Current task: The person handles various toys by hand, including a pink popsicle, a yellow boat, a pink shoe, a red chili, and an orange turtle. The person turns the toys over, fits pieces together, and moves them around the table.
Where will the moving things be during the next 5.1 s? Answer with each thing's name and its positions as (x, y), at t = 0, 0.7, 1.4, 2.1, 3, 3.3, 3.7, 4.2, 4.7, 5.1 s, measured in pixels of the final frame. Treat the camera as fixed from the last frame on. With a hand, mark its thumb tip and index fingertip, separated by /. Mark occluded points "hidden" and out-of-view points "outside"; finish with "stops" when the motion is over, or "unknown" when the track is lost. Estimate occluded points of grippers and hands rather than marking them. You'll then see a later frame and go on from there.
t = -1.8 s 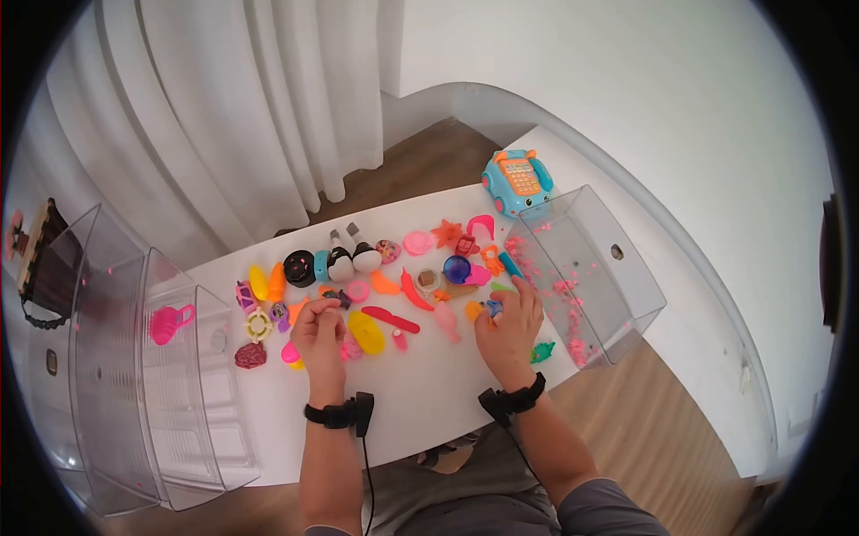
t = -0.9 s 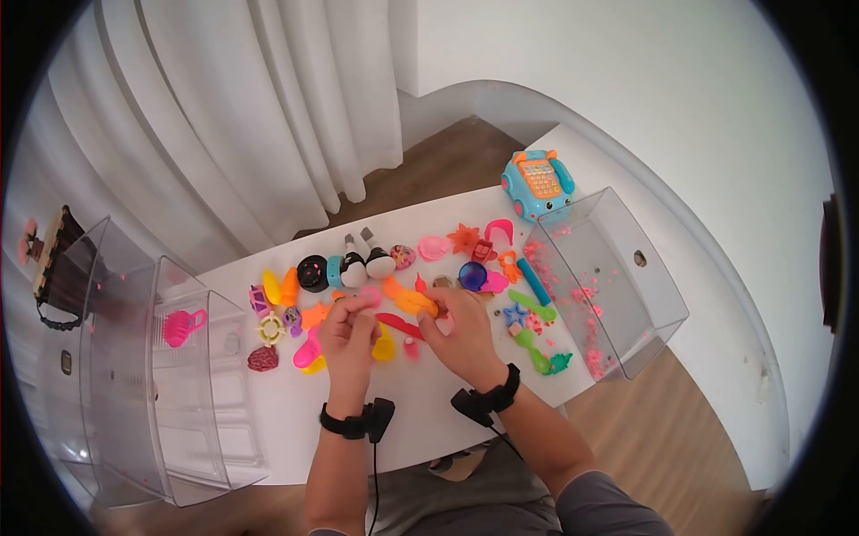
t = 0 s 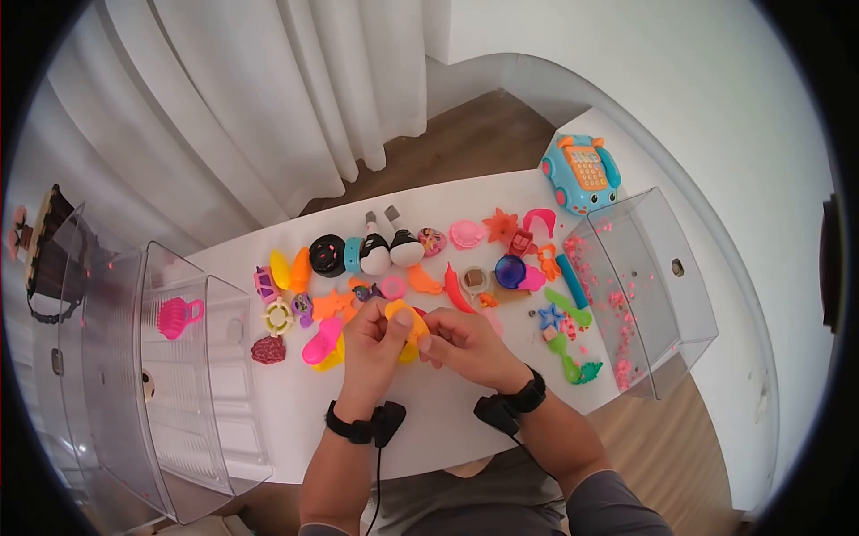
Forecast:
yellow-orange oblong toy food: (407, 322) (389, 327) (407, 319) (402, 313) (396, 306) stops
small brown toy piece: (474, 277) (474, 277) (474, 277) (474, 278) (465, 296) (409, 324) (379, 311) (381, 310) (392, 313) (404, 315)
small translucent cup: (474, 280) (474, 280) (474, 280) (474, 282) (465, 298) (462, 299) (458, 300) hidden hidden hidden
left hand: (405, 310)/(406, 317) (391, 322)/(408, 318) (394, 307)/(396, 313) (409, 316)/(399, 312) (399, 322)/(385, 297) (428, 336)/(415, 305) (400, 313)/(391, 290) (399, 316)/(392, 287) (406, 319)/(390, 301) (413, 324)/(399, 305)
right hand: (422, 338)/(415, 338) (423, 327)/(412, 359) (428, 327)/(432, 327) (485, 288)/(484, 273) (452, 299)/(459, 287) (422, 331)/(428, 316) (446, 309)/(460, 284) (463, 300)/(470, 284) (450, 312)/(459, 295) (441, 334)/(451, 322)

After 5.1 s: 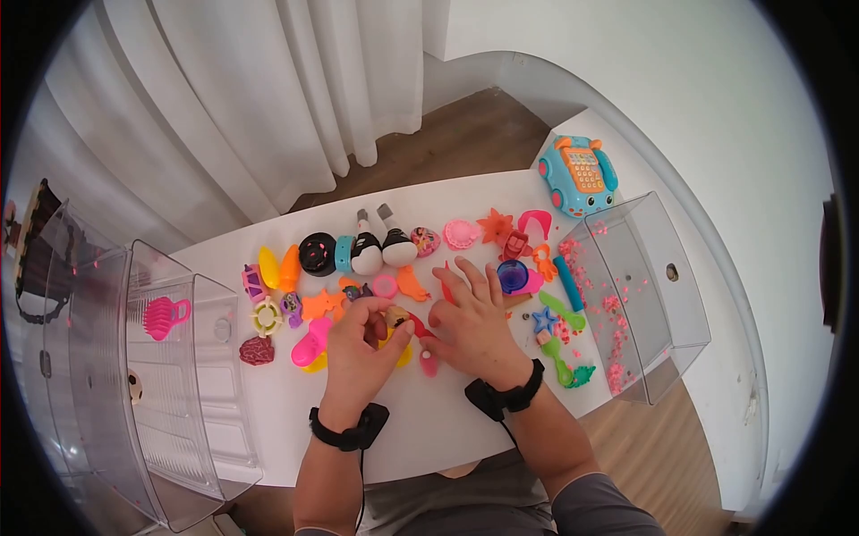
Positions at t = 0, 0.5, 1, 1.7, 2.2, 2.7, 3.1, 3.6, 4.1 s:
small brown toy piece: (396, 318) (403, 322) (418, 318) (412, 325) (414, 324) (408, 321) (410, 323) (417, 326) (410, 325)
red toy knife: (420, 327) (431, 320) (440, 322) (424, 312) stops
left hand: (406, 326)/(391, 307) (410, 337)/(400, 312) (403, 333)/(395, 318) (387, 325)/(382, 312) (387, 322)/(384, 312) (386, 319)/(383, 313) (392, 326)/(388, 311) (418, 340)/(412, 320) (411, 333)/(404, 325)
right hand: (433, 337)/(444, 325) (452, 329)/(457, 322) (450, 328)/(455, 323) (425, 332)/(419, 317) (427, 332)/(424, 323) (428, 331)/(424, 310) (424, 333)/(424, 317) (435, 326)/(426, 315) (423, 337)/(415, 312)

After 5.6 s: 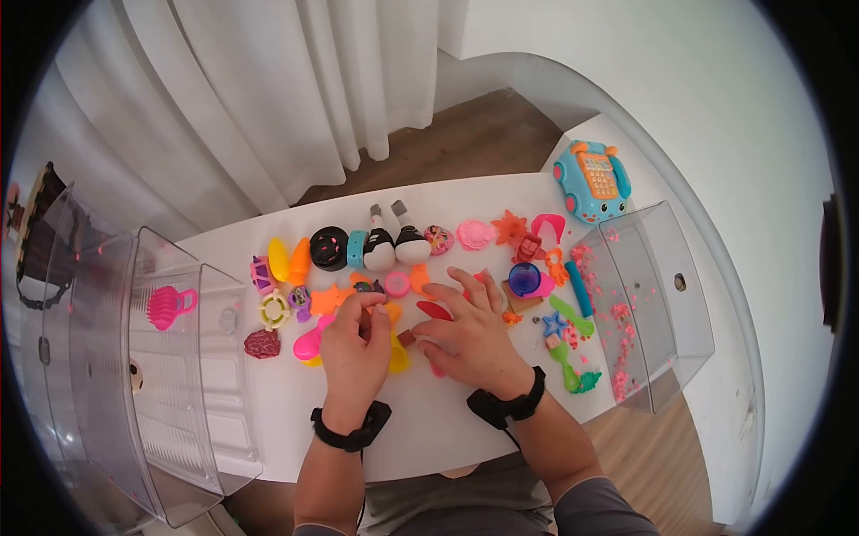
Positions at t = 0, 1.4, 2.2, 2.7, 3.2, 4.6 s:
small brown toy piece: (407, 338) (402, 335) (366, 316) hidden hidden hidden
red toy knife: (435, 311) (430, 322) (430, 333) stops
red toy chili: hidden (488, 277) (476, 314) stops
left hand: (380, 310)/(381, 302) (410, 340)/(402, 323) (386, 305)/(384, 313) (391, 302)/(387, 307) (394, 304)/(392, 312) (387, 303)/(386, 311)
right hand: (433, 344)/(436, 335) (450, 320)/(455, 310) (496, 332)/(489, 312) (508, 367)/(517, 349) (492, 363)/(510, 342) (477, 334)/(478, 321)

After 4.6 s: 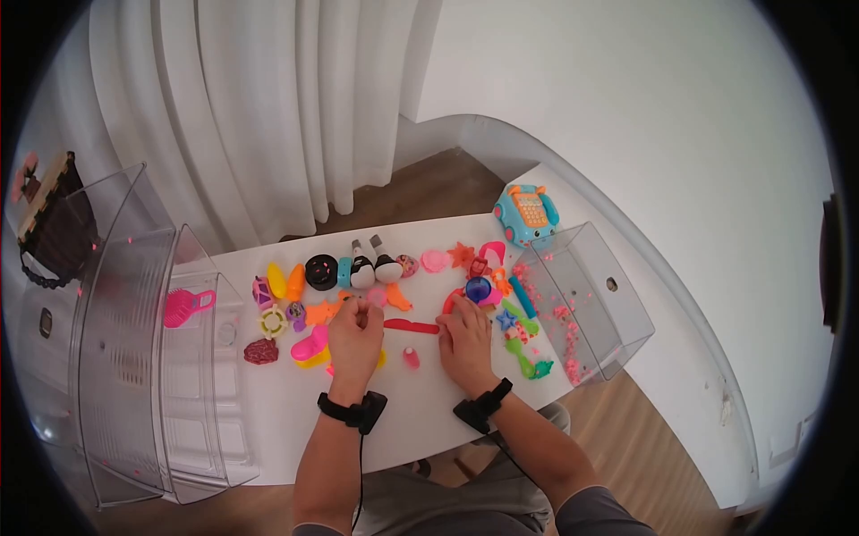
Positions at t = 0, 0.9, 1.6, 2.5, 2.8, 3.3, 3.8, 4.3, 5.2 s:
blue round toy bowl: (478, 288) (478, 288) (476, 291) (425, 290) (423, 292) stops
pink toy shoe: (494, 295) (494, 295) (494, 295) (494, 295) (494, 295) (494, 295) (479, 295) (480, 296) (408, 321)
left hand: (373, 307)/(372, 315) (376, 306)/(375, 314) (375, 305)/(374, 313) (375, 306)/(374, 314) (376, 306)/(375, 314) (375, 306)/(374, 314) (375, 305)/(374, 313) (374, 305)/(374, 312) (387, 303)/(391, 319)
right hand: (444, 333)/(444, 322) (446, 339)/(443, 322) (472, 299)/(481, 282) (419, 301)/(424, 295) (429, 284)/(429, 288) (439, 280)/(441, 278) (488, 296)/(485, 279) (487, 306)/(488, 290) (416, 312)/(410, 305)

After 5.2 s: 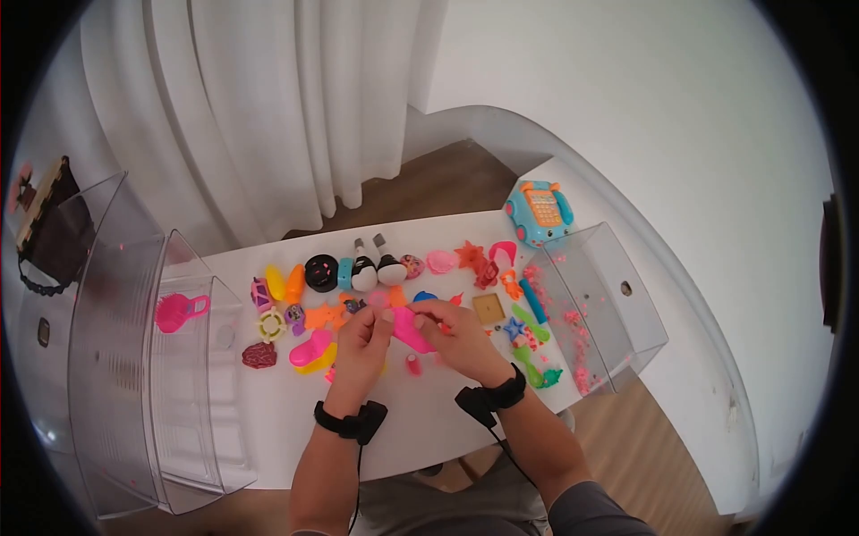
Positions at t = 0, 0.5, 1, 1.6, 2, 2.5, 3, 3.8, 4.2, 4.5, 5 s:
pink toy shoe: (409, 328) (414, 314) (394, 320) (391, 318) (407, 335) (416, 333) (402, 319) (404, 334) (413, 332) (405, 326) (400, 310)
left hand: (387, 310)/(392, 327) (378, 308)/(385, 322) (397, 322)/(388, 304) (409, 330)/(410, 320) (400, 343)/(416, 362) (424, 352)/(417, 343) (416, 333)/(414, 323) (403, 321)/(400, 317) (426, 341)/(418, 340) (415, 336)/(411, 325) (395, 316)/(402, 314)
right hand: (418, 320)/(412, 312) (430, 325)/(425, 327) (421, 341)/(414, 326) (419, 353)/(414, 331) (430, 349)/(421, 325) (432, 332)/(433, 329) (423, 335)/(426, 330) (425, 335)/(423, 323) (425, 332)/(428, 317) (427, 330)/(437, 321) (422, 341)/(429, 336)

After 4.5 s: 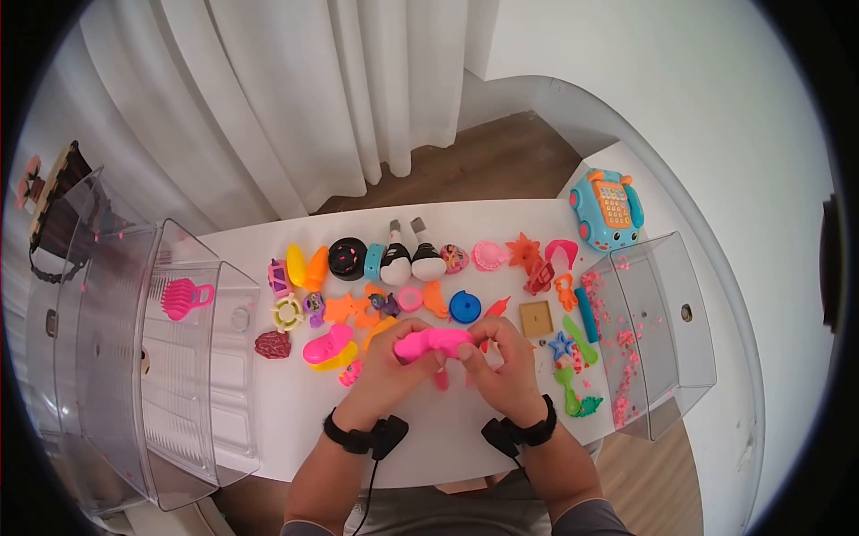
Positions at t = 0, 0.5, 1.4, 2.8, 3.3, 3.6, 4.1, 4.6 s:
pink toy shoe: (432, 344) (428, 325) (434, 337) (436, 342) (427, 333) (427, 328) (433, 346) (443, 347)
left hand: (443, 353)/(441, 338) (422, 328)/(432, 324) (445, 346)/(448, 330) (447, 351)/(440, 342) (436, 336)/(430, 323) (426, 340)/(423, 326) (426, 336)/(423, 327) (449, 353)/(449, 345)
right hand: (459, 349)/(472, 339) (451, 359)/(461, 353) (445, 365)/(454, 360) (460, 346)/(469, 314) (449, 359)/(455, 352) (468, 341)/(473, 323) (456, 356)/(453, 342) (462, 347)/(464, 326)

